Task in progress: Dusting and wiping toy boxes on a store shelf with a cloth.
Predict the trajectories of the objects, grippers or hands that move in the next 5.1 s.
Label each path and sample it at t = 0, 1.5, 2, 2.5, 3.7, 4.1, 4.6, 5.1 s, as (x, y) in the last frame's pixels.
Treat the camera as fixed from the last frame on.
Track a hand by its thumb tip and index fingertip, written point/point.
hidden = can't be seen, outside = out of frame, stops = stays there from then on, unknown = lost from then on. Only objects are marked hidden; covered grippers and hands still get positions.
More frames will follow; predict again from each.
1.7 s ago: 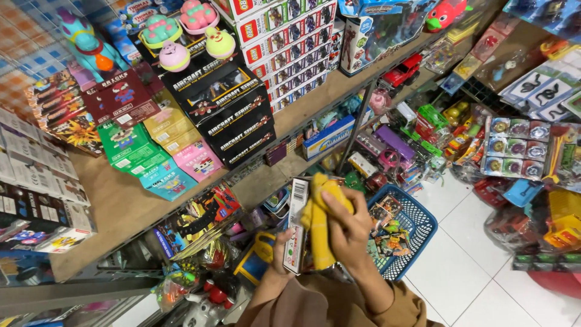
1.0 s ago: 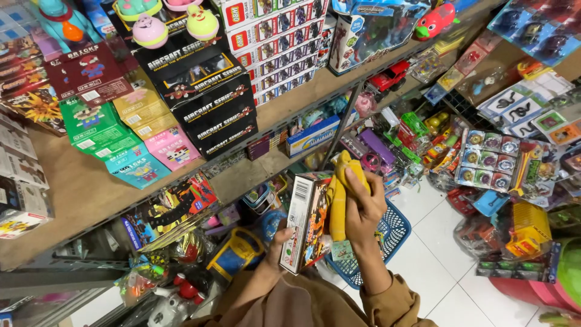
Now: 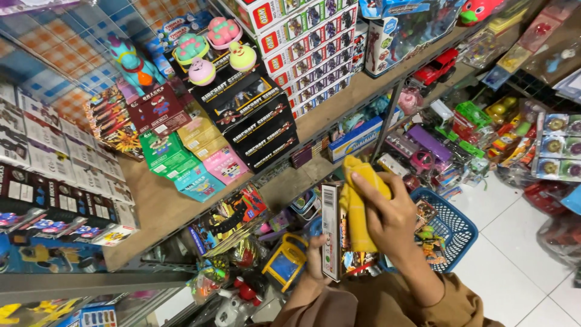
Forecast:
yellow cloth: (360, 202) (335, 240) (356, 187) (327, 209) (324, 196) (309, 212) (291, 227) (269, 246)
orange and black toy box: (341, 232) (315, 197) (337, 217) (296, 216) (296, 248) (292, 247) (270, 248) (241, 256)
left hand: (323, 235)/(344, 215) (292, 211)/(314, 202) (317, 216)/(337, 208) (281, 225)/(298, 211) (281, 243)/(283, 208) (281, 240)/(285, 206) (262, 258)/(269, 221) (229, 265)/(245, 234)
right hand: (370, 196)/(358, 176) (337, 236)/(323, 229) (363, 183)/(353, 163) (332, 201)/(322, 190) (319, 184)/(324, 164) (302, 202)/(312, 179) (288, 217)/(291, 202) (269, 234)/(261, 223)

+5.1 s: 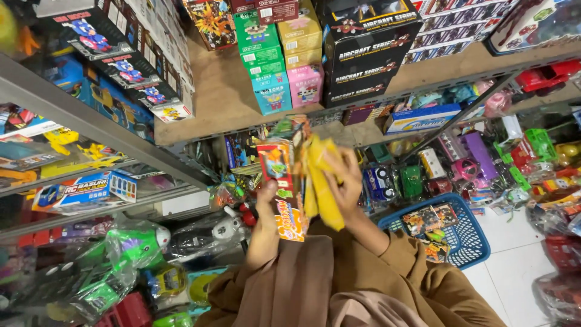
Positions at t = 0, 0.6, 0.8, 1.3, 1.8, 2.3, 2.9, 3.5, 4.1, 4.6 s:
yellow cloth: (322, 179) (350, 175) (343, 190) (321, 200) (343, 187) (315, 194) (326, 177) (325, 186) (357, 158) (358, 187)
orange and black toy box: (283, 179) (311, 194) (313, 191) (302, 209) (293, 212) (274, 188) (300, 180) (314, 135) (305, 161) (306, 171)
left hand: (272, 182)/(292, 161) (299, 194)/(320, 171) (306, 190)/(329, 176) (285, 198)/(307, 178) (286, 213)/(304, 201) (249, 190)/(270, 165) (290, 179)/(283, 148) (319, 164)/(294, 130) (288, 169)/(305, 157) (299, 187)/(292, 172)
right hand: (325, 169)/(326, 154) (351, 170)/(353, 153) (356, 175)/(357, 158) (342, 183)/(336, 168) (338, 167)/(329, 150) (317, 182)/(313, 167) (321, 166)/(321, 144) (319, 185)/(338, 146) (361, 153)/(381, 131) (361, 161)/(362, 139)

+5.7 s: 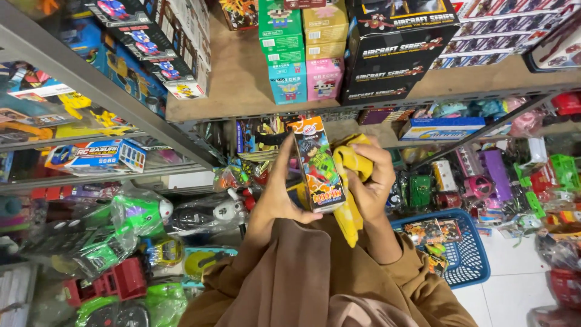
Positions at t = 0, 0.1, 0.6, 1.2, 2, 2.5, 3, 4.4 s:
yellow cloth: (350, 177) (353, 177) (341, 163) (296, 197) (310, 197) (319, 186) (321, 183) (422, 183)
orange and black toy box: (317, 164) (323, 173) (314, 175) (249, 140) (225, 21) outside outside hidden
left hand: (320, 214)/(290, 133) (322, 222)/(298, 138) (308, 211)/(292, 142) (244, 144)/(233, 129) (255, 36)/(193, 20) outside outside (406, 146)/(407, 139)
right hand: (346, 168)/(358, 148) (342, 165)/(354, 145) (334, 151)/(343, 133) (290, 181)/(292, 164) (316, 180)/(321, 168) (325, 172)/(331, 164) (329, 169)/(334, 162) (431, 176)/(424, 167)

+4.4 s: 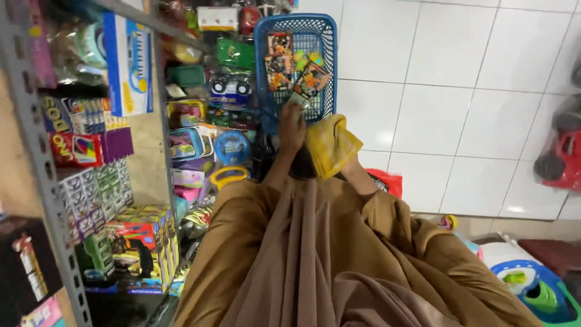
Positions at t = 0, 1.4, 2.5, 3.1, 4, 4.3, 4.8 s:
yellow cloth: (331, 145) (347, 160) (465, 226) (527, 257) (495, 223) (479, 222) (548, 272)
orange and black toy box: (311, 82) (348, 123) (459, 179) (494, 215) (425, 190) (430, 168) (451, 253)
left hand: (302, 116)/(299, 109) (330, 137)/(318, 121) (437, 203)/(419, 181) (482, 231)/(475, 177) (404, 206)/(414, 185) (398, 200)/(416, 182) (441, 272)/(469, 225)
right hand: (336, 136)/(327, 130) (343, 152)/(353, 134) (442, 230)/(465, 217) (523, 252)/(562, 244) (480, 217)/(535, 211) (446, 220)/(485, 213) (534, 263)/(560, 243)

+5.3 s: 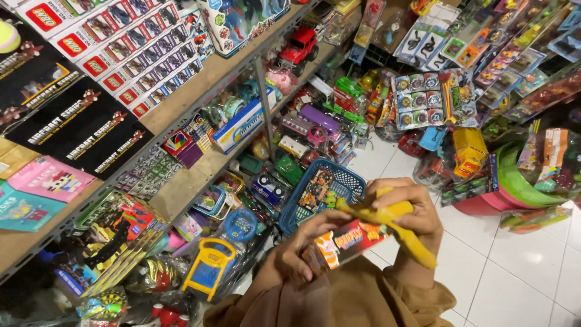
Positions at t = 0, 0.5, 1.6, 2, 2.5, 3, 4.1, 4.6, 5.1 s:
yellow cloth: (395, 221) (352, 190) (315, 220) (339, 206) (335, 188) (333, 200) (324, 227) (320, 234) (315, 231)
orange and black toy box: (350, 243) (323, 211) (294, 186) (308, 201) (301, 201) (295, 191) (299, 187) (297, 189) (303, 186)
left hand: (307, 271)/(342, 214) (318, 218)/(317, 184) (288, 214)/(308, 193) (288, 211)/(312, 188) (283, 205)/(306, 185) (271, 198)/(306, 180) (271, 197)/(306, 182) (284, 213)/(308, 198) (286, 213)/(311, 197)
right hand: (391, 220)/(375, 203) (347, 190)/(347, 173) (316, 230)/(326, 204) (334, 201)/(357, 168) (336, 191)/(340, 166) (333, 208)/(328, 185) (326, 234)/(323, 211) (324, 241)/(318, 220) (324, 233)/(316, 214)

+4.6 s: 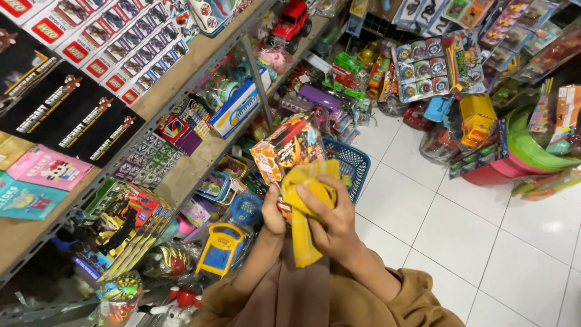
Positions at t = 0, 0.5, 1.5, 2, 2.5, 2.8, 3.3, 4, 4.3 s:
yellow cloth: (308, 202) (303, 199) (302, 197) (316, 180) (317, 179) (343, 156) (359, 157) (331, 182) (345, 175)
orange and black toy box: (287, 159) (294, 156) (289, 153) (296, 161) (300, 156) (307, 178) (322, 182) (310, 155) (309, 176)
left hand: (275, 184)/(300, 168) (277, 184)/(302, 168) (289, 200)/(294, 176) (304, 203)/(303, 174) (301, 194)/(304, 170) (287, 190)/(300, 169) (302, 195)/(312, 167) (309, 197)/(317, 171) (297, 194)/(306, 165)
right hand: (313, 208)/(304, 187) (312, 201)/(301, 181) (308, 198)/(296, 177) (329, 185)/(320, 160) (325, 185)/(318, 164) (342, 160)/(342, 136) (359, 166)/(360, 139) (345, 193)/(341, 163) (346, 180)/(344, 155)

